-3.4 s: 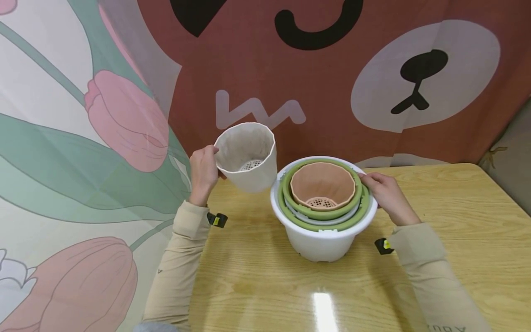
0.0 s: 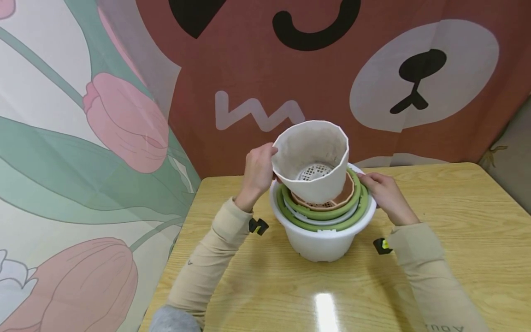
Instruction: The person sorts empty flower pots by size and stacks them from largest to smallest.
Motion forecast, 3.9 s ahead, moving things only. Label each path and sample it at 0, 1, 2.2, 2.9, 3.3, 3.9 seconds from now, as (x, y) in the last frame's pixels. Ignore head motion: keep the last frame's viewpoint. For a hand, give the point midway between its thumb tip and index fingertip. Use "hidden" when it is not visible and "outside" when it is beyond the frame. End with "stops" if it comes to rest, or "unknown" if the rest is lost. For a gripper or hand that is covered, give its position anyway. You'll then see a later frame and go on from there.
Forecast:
small beige flower pot: (312, 161) (318, 169) (320, 173) stops
left hand: (277, 154) (288, 160) (290, 169) stops

